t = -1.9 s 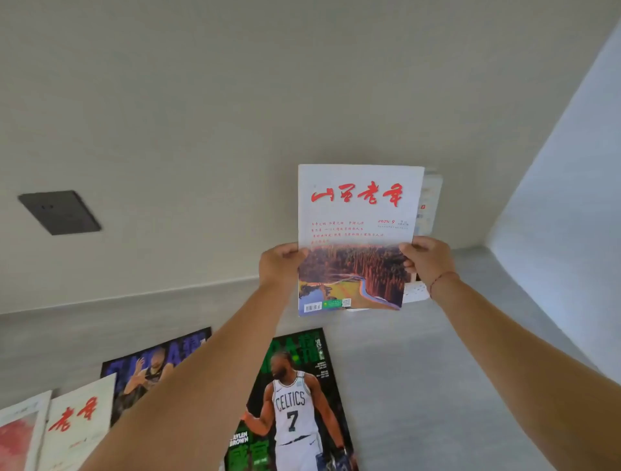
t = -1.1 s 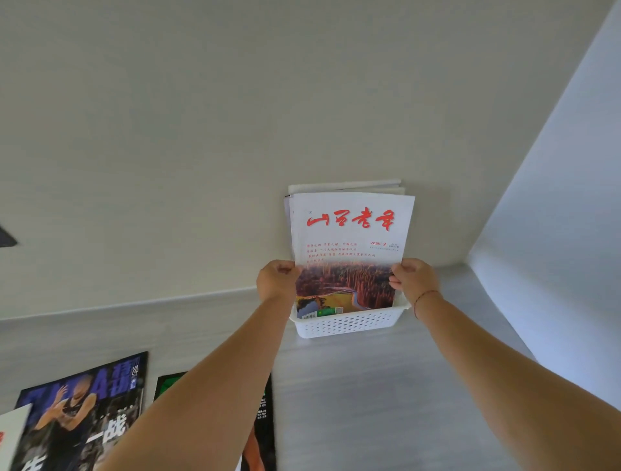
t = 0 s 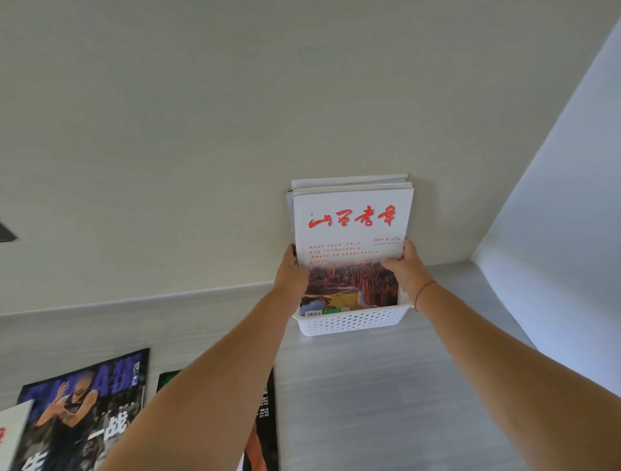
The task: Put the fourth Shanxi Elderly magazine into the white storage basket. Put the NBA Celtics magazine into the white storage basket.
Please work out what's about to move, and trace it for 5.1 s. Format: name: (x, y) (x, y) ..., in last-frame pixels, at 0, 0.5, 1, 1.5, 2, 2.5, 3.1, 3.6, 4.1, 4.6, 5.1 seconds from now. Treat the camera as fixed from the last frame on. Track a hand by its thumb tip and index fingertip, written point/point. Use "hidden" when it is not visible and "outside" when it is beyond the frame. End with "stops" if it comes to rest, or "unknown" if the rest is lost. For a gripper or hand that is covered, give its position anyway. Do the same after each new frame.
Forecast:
green NBA Celtics magazine: (259, 439) (259, 439) (259, 439) (258, 438) (262, 437) (289, 348) (353, 226) (350, 259) (351, 256) (356, 255) (376, 250)
left hand: (307, 260)/(307, 245) (306, 269)/(307, 238) (245, 312)/(235, 294) (132, 470)/(144, 449) (150, 456)/(164, 442) (191, 390)/(204, 383) (292, 248)/(299, 239) (303, 274)/(300, 270) (311, 273)/(310, 247) (295, 284)/(286, 264) (98, 437)/(111, 408)
right hand: (381, 262)/(388, 237) (377, 260)/(384, 237) (352, 302)/(358, 286) (254, 441)/(261, 441) (261, 445)/(255, 435) (306, 364)/(290, 352) (408, 223)/(403, 214) (405, 255)/(402, 249) (383, 258)/(385, 250) (387, 245)/(397, 260) (190, 419)/(178, 414)

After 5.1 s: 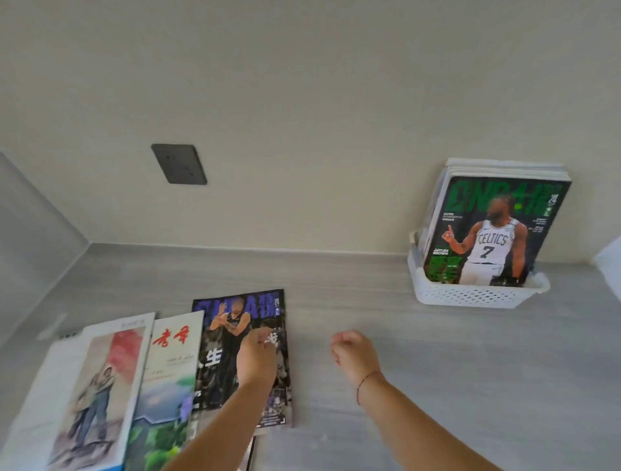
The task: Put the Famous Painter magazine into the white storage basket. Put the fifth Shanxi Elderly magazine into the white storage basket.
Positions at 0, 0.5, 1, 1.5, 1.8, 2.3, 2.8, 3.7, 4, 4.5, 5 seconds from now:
Famous Painter magazine with red flag painting: (82, 396) (82, 396) (76, 409) (124, 382) (184, 347) (348, 277) (467, 207) (448, 243) (451, 243) (495, 228) (495, 228)
left hand: (265, 345)/(268, 327) (92, 407)/(92, 391) (36, 437)/(8, 437) (51, 413)/(57, 408) (130, 360)/(129, 356) (285, 297)/(294, 293) (429, 226)/(433, 219) (437, 250)/(421, 227) (441, 255)/(429, 234) (297, 320)/(304, 310) (115, 394)/(120, 383)
right hand: (335, 347)/(328, 340) (162, 396)/(162, 383) (110, 414)/(105, 410) (137, 395)/(138, 372) (196, 369)/(190, 348) (391, 309)/(395, 321) (547, 233)/(543, 233) (515, 265)/(534, 242) (516, 269)/(526, 249) (373, 325)/(364, 319) (205, 382)/(205, 371)

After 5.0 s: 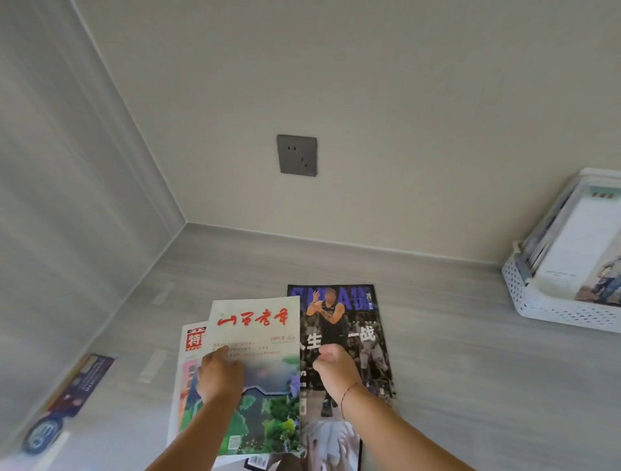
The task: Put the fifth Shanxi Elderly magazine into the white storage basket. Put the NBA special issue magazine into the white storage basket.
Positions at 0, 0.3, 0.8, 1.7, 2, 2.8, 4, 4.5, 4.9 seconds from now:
Shanxi Elderly magazine with green landscape cover: (252, 374) (249, 372) (279, 348) (584, 248) outside (618, 253) stops
purple NBA special issue magazine: (340, 345) (340, 345) (340, 345) (340, 345) (340, 345) (340, 345) (333, 349) (331, 349) (329, 353)
left hand: (231, 362)/(231, 353) (206, 367)/(201, 368) (241, 344)/(240, 344) (513, 250)/(513, 245) (571, 222)/(573, 217) (542, 252)/(544, 250) (296, 356)/(290, 346) (282, 351)/(282, 353) (283, 343)/(292, 347)
right hand: (316, 362)/(313, 352) (291, 367)/(287, 363) (319, 350)/(309, 338) outside outside outside (374, 353)/(379, 355) (371, 350)/(369, 353) (369, 356)/(368, 355)

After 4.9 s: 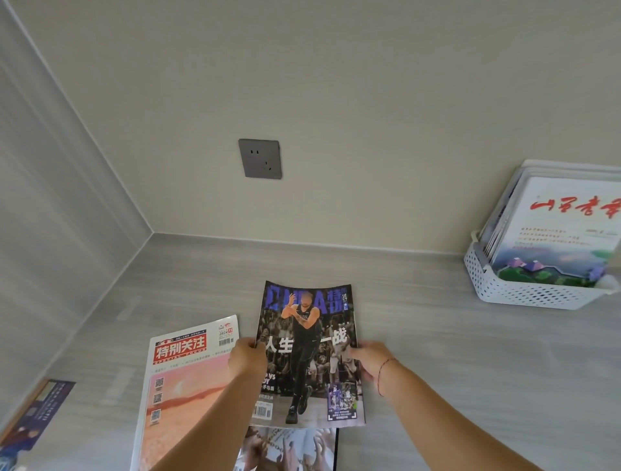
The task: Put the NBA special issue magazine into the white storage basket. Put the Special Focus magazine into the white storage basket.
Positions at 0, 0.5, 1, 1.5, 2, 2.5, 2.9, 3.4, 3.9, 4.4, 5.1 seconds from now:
purple NBA special issue magazine: (307, 353) (395, 294) (543, 214) (525, 242) (522, 243) (540, 241) stops
pink Special Focus magazine: (186, 393) (186, 393) (186, 393) (186, 393) (186, 393) (186, 393) (186, 393) (186, 393) (199, 398) (252, 354) (509, 244)
left hand: (259, 347)/(268, 351) (360, 300)/(359, 293) (517, 218)/(527, 213) (506, 242)/(505, 236) (500, 250)/(505, 234) (473, 269)/(457, 251) (345, 333)/(337, 316) (206, 390)/(196, 373) (159, 407)/(157, 403) (209, 364)/(216, 352) (452, 251)/(468, 243)
right hand: (344, 353)/(344, 352) (454, 309)/(450, 309) outside (618, 257)/(607, 256) (596, 262)/(591, 250) (584, 279)/(592, 268) (414, 345)/(412, 334) (285, 389)/(285, 368) (231, 398)/(239, 377) (290, 378)/(288, 356) (542, 265)/(549, 273)

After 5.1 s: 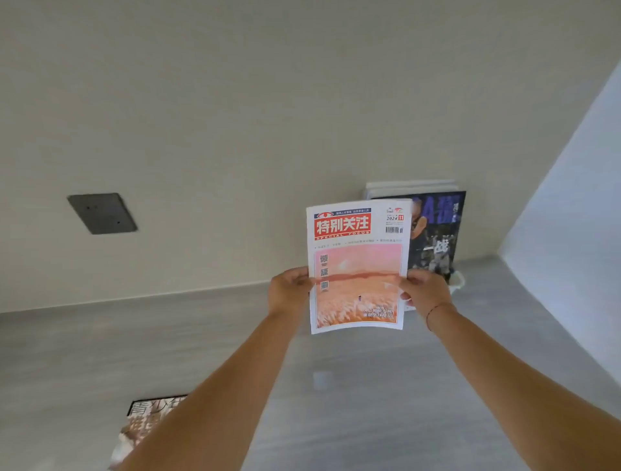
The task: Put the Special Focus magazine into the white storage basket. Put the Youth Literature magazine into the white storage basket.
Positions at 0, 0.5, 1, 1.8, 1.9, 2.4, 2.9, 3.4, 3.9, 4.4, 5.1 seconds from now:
pink Special Focus magazine: (358, 265) (424, 224) (411, 255) (413, 252) (413, 252) (413, 252) (413, 252) (413, 252) (413, 252) hidden hidden
Youth Literature magazine with girl cover: (146, 422) (146, 422) (146, 422) (146, 422) (146, 422) outside (205, 467) (327, 338) (412, 234) (400, 258) (400, 258)
left hand: (311, 280)/(321, 272) (381, 236)/(388, 228) (372, 264)/(372, 263) (317, 315)/(309, 302) (284, 344)/(278, 330) outside/(107, 464) outside/(151, 466) (278, 354)/(284, 345) (381, 243)/(378, 234) (377, 262)/(372, 258) (374, 230)/(392, 249)
right hand: (392, 278)/(397, 285) (458, 236)/(455, 240) (451, 267)/(442, 271) (411, 309)/(410, 293) (373, 338)/(371, 325) (224, 449)/(232, 433) (213, 465)/(213, 458) (359, 339)/(353, 338) (459, 231)/(453, 229) (446, 257)/(443, 255) (461, 233)/(436, 240)

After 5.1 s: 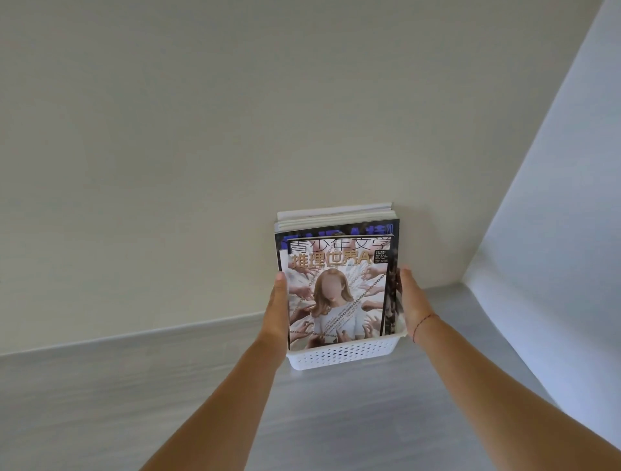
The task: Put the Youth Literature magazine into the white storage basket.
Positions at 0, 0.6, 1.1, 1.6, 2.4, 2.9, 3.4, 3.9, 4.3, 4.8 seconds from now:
purple NBA special issue magazine: (338, 230) (338, 230) (338, 230) (338, 230) (338, 230) (338, 230) (338, 230) (345, 242) (404, 277) (541, 357)
Youth Literature magazine with girl cover: (339, 294) (339, 292) (339, 293) (341, 293) (331, 294) (333, 296) (333, 296) (341, 309) (383, 349) (488, 437)
white perforated storage basket: (344, 353) (344, 353) (344, 353) (344, 353) (344, 353) (344, 353) (345, 353) (349, 370) (379, 413) outside
left hand: (284, 271)/(311, 292) (275, 269)/(312, 294) (273, 250)/(303, 258) (270, 277)/(289, 286) (292, 311)/(269, 300) (309, 330)/(285, 302) (309, 314)/(307, 304) (312, 322)/(311, 311) (348, 349)/(346, 337) (435, 407)/(431, 389)
right hand: (398, 269)/(368, 278) (405, 250)/(370, 258) (402, 247)/(369, 258) (395, 251)/(365, 273) (384, 309)/(389, 285) (377, 313)/(379, 303) (371, 307)/(372, 289) (372, 307)/(383, 295) (420, 361)/(434, 342) outside/(559, 460)

